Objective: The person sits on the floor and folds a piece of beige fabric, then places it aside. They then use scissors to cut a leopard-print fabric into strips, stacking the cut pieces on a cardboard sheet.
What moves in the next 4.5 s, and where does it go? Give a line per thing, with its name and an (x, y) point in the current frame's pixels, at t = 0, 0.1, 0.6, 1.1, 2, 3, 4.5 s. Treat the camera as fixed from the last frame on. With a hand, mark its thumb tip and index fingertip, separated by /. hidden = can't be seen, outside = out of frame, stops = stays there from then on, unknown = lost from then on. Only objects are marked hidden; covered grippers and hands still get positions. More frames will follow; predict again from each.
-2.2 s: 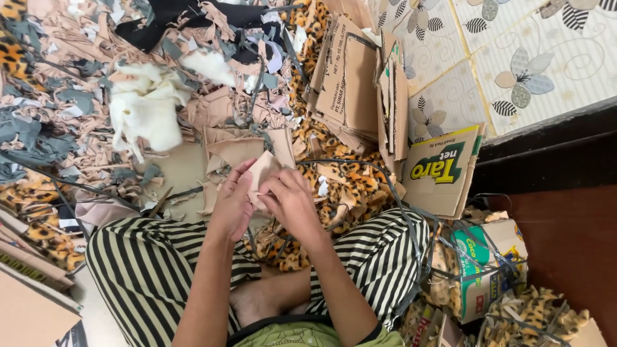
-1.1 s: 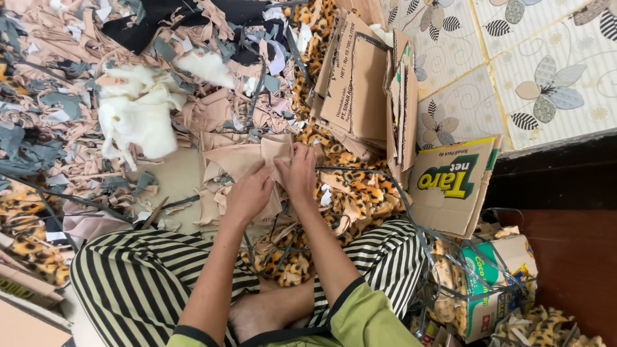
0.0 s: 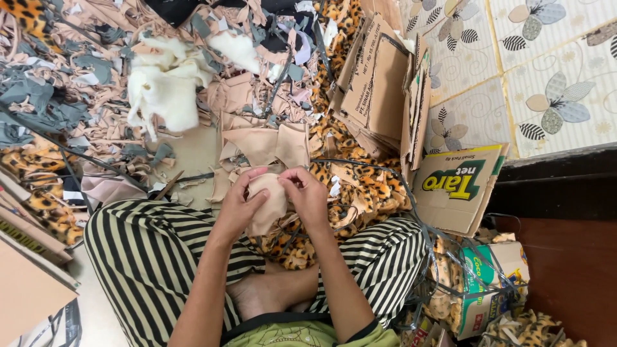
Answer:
beige fabric piece: (267, 200) (269, 200) (267, 201) (292, 206) (288, 168) (289, 180) hidden
left hand: (268, 194)/(264, 169) (269, 194)/(268, 170) (270, 194)/(263, 188) (285, 210)/(287, 210) (242, 181)/(274, 206) (277, 169)/(275, 165) (250, 168)/(244, 148)
right hand: (278, 181)/(280, 177) (277, 177)/(278, 176) (272, 186)/(274, 187) (310, 180)/(308, 171) (302, 149)/(294, 132) (308, 186)/(306, 169) (277, 184)/(281, 174)

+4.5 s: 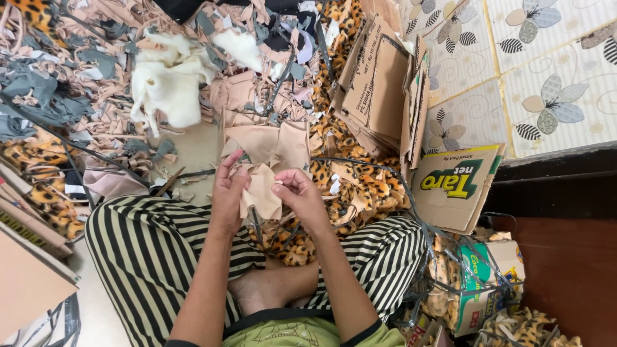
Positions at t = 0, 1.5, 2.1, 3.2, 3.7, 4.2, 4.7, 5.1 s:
beige fabric piece: (261, 191) (267, 204) (235, 167) (241, 148) stops
beige fabric piece: hidden hidden hidden (278, 181) (286, 182) (262, 181) (264, 177) (264, 176)
beige fabric wad: hidden hidden (249, 237) hidden hidden (234, 209) hidden hidden
left hand: (245, 171)/(239, 151) (264, 202)/(266, 196) (236, 198)/(257, 218) (271, 158)/(271, 163) (267, 178)/(262, 194) (236, 171)/(229, 182) (235, 178)/(230, 182) (237, 178)/(228, 187)
right hand: (272, 187)/(276, 177) (274, 184)/(270, 169) (232, 158)/(224, 137) (284, 165)/(284, 159) (292, 162)/(285, 152) (277, 177)/(270, 173) (286, 172)/(276, 167) (286, 171)/(275, 163)

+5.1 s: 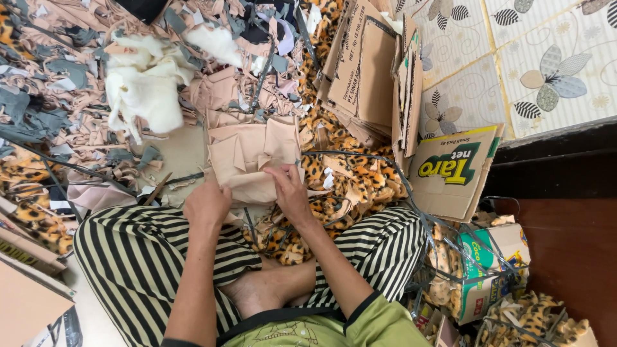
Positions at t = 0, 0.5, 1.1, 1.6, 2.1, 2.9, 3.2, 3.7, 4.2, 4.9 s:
beige fabric piece: (253, 186) (254, 184) (257, 212) stops
beige fabric wad: hidden hidden hidden hidden hidden (222, 168) (148, 194) stops
left hand: (226, 188)/(219, 197) (224, 184)/(213, 193) (254, 157)/(249, 152) (253, 162)/(250, 158) (250, 172)/(247, 145) (209, 176)/(209, 167) (236, 176)/(234, 162) (251, 178)/(252, 156) (251, 177)/(251, 155) (389, 162)/(382, 149)
right hand: (276, 176)/(264, 170) (233, 196)/(226, 169) (249, 163)/(248, 137) (254, 169)/(250, 145) (256, 171)/(255, 146) (235, 164)/(220, 149) (255, 169)/(243, 150) (253, 182)/(250, 158) (256, 181)/(252, 158) (359, 182)/(359, 168)

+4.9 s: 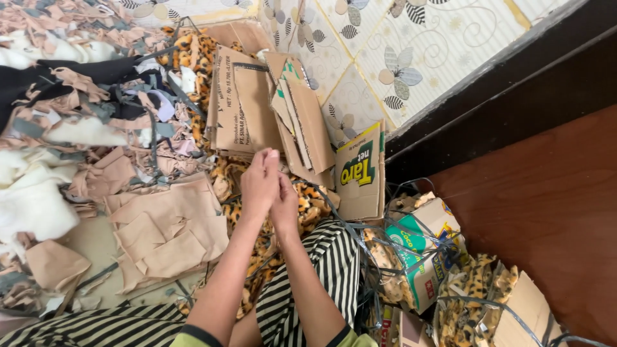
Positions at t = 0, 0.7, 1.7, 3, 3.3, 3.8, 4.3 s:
cardboard sheet with black print: (246, 104) (246, 104) (246, 104) (230, 114) (216, 119) (221, 121) (187, 188)
torn brown cardboard flap: hidden hidden (247, 128) (270, 121) (257, 127) (267, 120) (255, 127)
left hand: (283, 158)/(277, 149) (259, 147)/(258, 142) (241, 168)/(233, 164) (231, 151)/(223, 147) (226, 166)/(222, 165) (216, 149)/(212, 144) (143, 229)/(148, 222)
right hand: (267, 185)/(263, 173) (264, 161)/(261, 154) (273, 161)/(269, 164) (300, 165)/(292, 162) (301, 166)/(283, 161) (304, 168)/(292, 164) (240, 187)/(255, 171)

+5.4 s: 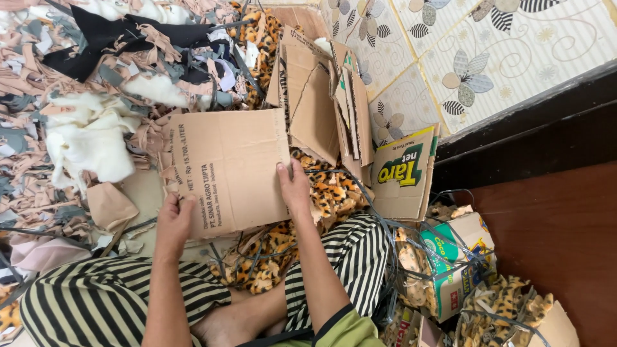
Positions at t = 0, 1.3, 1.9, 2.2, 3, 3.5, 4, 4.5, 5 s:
cardboard sheet with black print: (231, 172) (211, 178) (296, 133) (309, 120) (317, 127) stops
Taro logo cardboard sheet: (403, 173) (403, 173) (403, 173) (403, 173) (415, 158) (386, 172) (385, 134) (367, 118) (344, 132)
plain brown cardboard sheet: hidden hidden hidden hidden (432, 150) (354, 115) (311, 109) (247, 125) (226, 196)
left hand: (193, 200)/(195, 199) (173, 192)/(168, 193) (258, 122)/(261, 124) (272, 129)/(280, 127) (315, 143)/(305, 137) (341, 130)/(345, 126) (266, 129)/(268, 124) (184, 137)/(197, 143) (176, 195)/(179, 201)
right hand: (278, 166)/(282, 159) (261, 171)/(267, 161) (335, 183)/(332, 183) (329, 168)/(326, 172) (408, 172)/(434, 161) (326, 165)/(337, 140) (345, 151)/(349, 134) (320, 155)/(340, 133) (275, 215)/(280, 194)

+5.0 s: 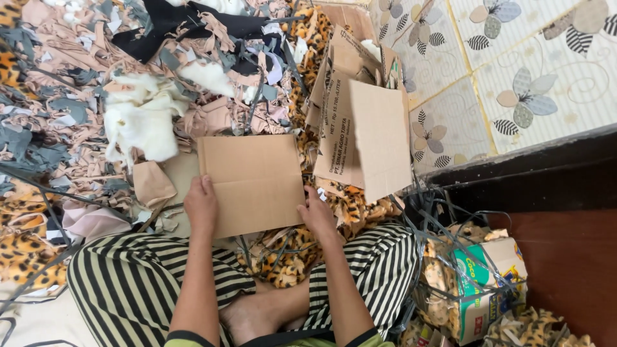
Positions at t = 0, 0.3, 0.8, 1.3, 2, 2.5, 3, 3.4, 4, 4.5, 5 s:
leopard-print fabric scraps: (355, 210) (355, 210) (355, 210) (355, 210) (355, 210) (355, 210) (355, 210) (355, 207) (369, 203) (379, 207) (378, 198)
left hand: (205, 177)/(207, 184) (207, 173)/(199, 178) (244, 179)/(239, 157) (218, 181)/(195, 167) (253, 168)/(245, 148) (255, 166)/(247, 147) (285, 181)/(285, 170) (357, 238)/(346, 217) (329, 207)/(328, 183) (341, 213)/(344, 203) (360, 199)/(356, 197)
right hand: (297, 209)/(305, 189) (278, 198)/(283, 166) (250, 206)/(244, 170) (281, 188)/(297, 162) (259, 198)/(259, 159) (261, 194)/(261, 158) (350, 202)/(341, 193) (368, 183)/(366, 178) (347, 230)/(341, 218) (379, 213)/(370, 209) (371, 198)/(367, 191)

